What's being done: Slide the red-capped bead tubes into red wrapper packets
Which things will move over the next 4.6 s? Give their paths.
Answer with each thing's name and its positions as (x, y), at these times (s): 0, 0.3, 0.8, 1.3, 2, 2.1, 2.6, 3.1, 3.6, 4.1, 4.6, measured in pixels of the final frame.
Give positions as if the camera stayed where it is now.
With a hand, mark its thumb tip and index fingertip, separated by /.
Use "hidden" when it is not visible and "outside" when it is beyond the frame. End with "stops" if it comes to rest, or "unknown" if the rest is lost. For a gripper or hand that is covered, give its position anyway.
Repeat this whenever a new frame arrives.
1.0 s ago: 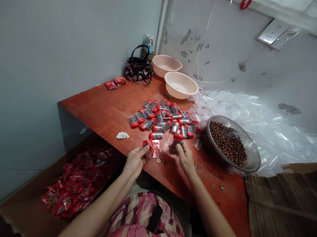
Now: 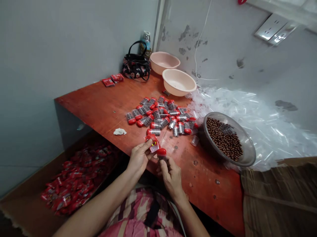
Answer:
red wrapper packet: (153, 144) (156, 146) (160, 150) (159, 151) (153, 146) (153, 146) (155, 146) (163, 159) (164, 161) (158, 148) (161, 151)
red-capped bead tube: (162, 156) (167, 155) (168, 143) (163, 145) (166, 160) (164, 161) (167, 158) (167, 149) (167, 143) (168, 165) (165, 164)
left hand: (152, 141)/(152, 142) (157, 145)/(158, 145) (157, 152)/(159, 152) (157, 152)/(159, 151) (154, 145)/(155, 146) (154, 145)/(154, 145) (156, 145)/(156, 146) (165, 157)/(162, 164) (161, 157)/(160, 165) (155, 147)/(156, 149) (159, 149)/(159, 150)
right hand: (163, 163)/(160, 159) (169, 159)/(164, 156) (170, 145)/(167, 147) (167, 146)/(164, 149) (170, 162)/(165, 163) (167, 165)/(162, 164) (169, 163)/(165, 161) (168, 151)/(171, 149) (164, 149)/(166, 143) (168, 171)/(167, 175) (164, 168)/(163, 172)

